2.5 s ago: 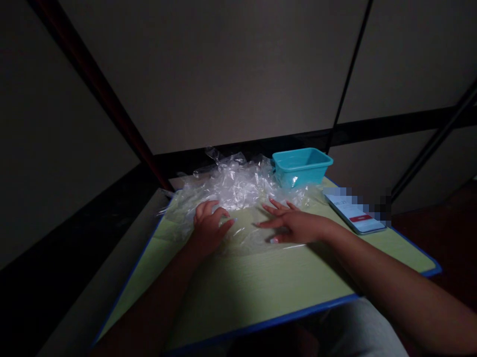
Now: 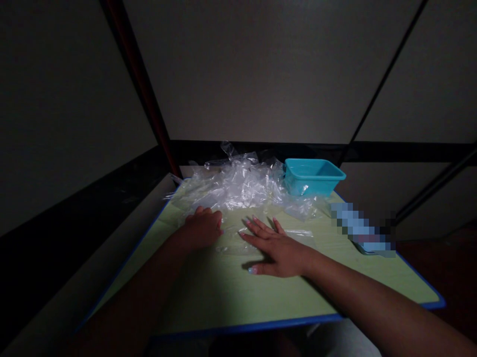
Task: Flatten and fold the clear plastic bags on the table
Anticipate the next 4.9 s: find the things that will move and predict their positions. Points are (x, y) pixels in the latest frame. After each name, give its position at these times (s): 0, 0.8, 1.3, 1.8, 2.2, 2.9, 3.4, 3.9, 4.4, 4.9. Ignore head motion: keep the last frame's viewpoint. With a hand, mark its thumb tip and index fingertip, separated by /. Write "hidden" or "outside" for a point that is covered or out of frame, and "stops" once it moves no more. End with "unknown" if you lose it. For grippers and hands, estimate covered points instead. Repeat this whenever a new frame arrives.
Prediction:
left hand: (220, 230)/(218, 229) (219, 232)/(218, 232) (220, 232)/(219, 230) (220, 222)/(219, 225) (235, 233)/(231, 223) (239, 239)/(234, 224) (243, 220)/(237, 226) (237, 212)/(231, 225) (238, 235)/(236, 227) (240, 242)/(239, 233)

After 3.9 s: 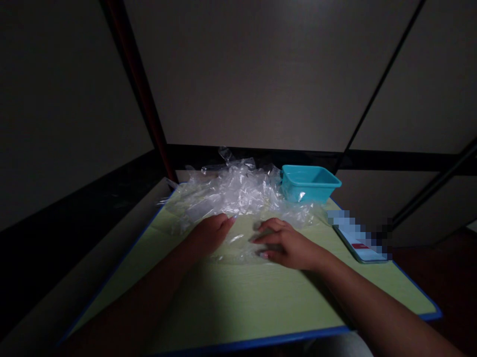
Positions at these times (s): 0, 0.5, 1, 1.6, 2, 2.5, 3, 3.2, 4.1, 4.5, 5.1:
left hand: (234, 219)/(227, 232) (234, 243)/(232, 235) (236, 251)/(235, 241) (239, 251)/(237, 243) (238, 239)/(239, 231) (233, 244)/(235, 241) (231, 244)/(232, 244) (229, 246)/(232, 245) (226, 250)/(231, 250) (230, 248)/(233, 242) (230, 246)/(232, 245)
right hand: (265, 259)/(253, 245) (267, 270)/(250, 257) (264, 271)/(247, 239) (264, 274)/(248, 250) (264, 276)/(248, 252) unknown

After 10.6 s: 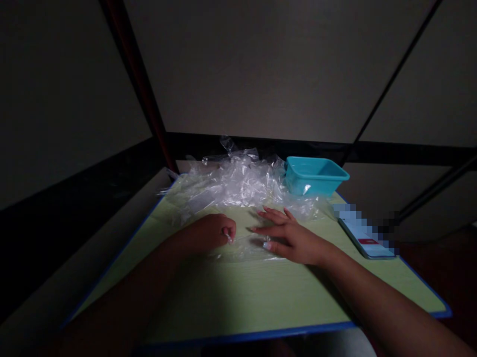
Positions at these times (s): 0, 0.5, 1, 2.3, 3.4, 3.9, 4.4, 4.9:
left hand: (224, 240)/(231, 244) (224, 240)/(232, 244) (234, 222)/(238, 214) (246, 233)/(232, 233) (227, 248)/(220, 232) (228, 238)/(222, 234) (226, 241)/(225, 239) (223, 241)/(225, 242)
right hand: (265, 250)/(252, 233) (259, 258)/(247, 233) stops

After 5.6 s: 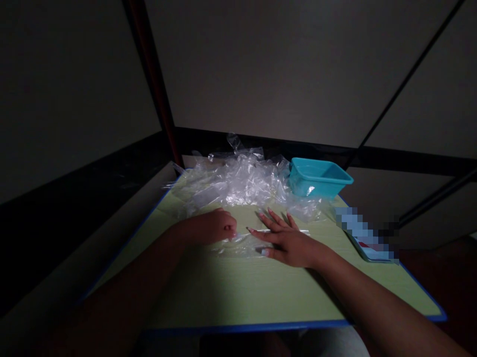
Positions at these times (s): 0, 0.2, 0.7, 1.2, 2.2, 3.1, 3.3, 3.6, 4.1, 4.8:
left hand: (235, 234)/(231, 241) (236, 232)/(230, 242) (231, 242)/(228, 238) (230, 242)/(228, 237) (240, 240)/(237, 199) (227, 243)/(228, 197) (227, 241)/(227, 198) (226, 243)/(227, 198) (229, 232)/(227, 196) (235, 242)/(236, 201)

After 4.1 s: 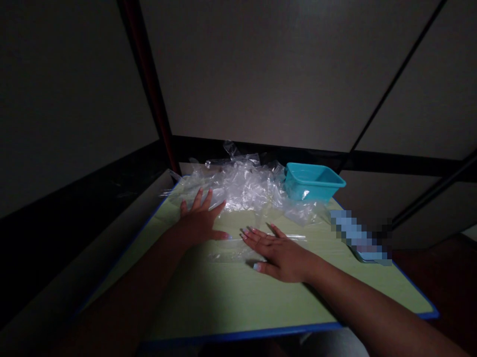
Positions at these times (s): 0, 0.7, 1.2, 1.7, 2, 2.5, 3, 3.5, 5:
left hand: (227, 238)/(224, 203) (233, 248)/(233, 207) unknown
right hand: (255, 271)/(242, 238) (253, 270)/(242, 236) (249, 268)/(239, 234) (248, 266)/(238, 237) (249, 267)/(238, 237) (248, 266)/(238, 238) (249, 266)/(238, 238) (251, 262)/(240, 233) unknown

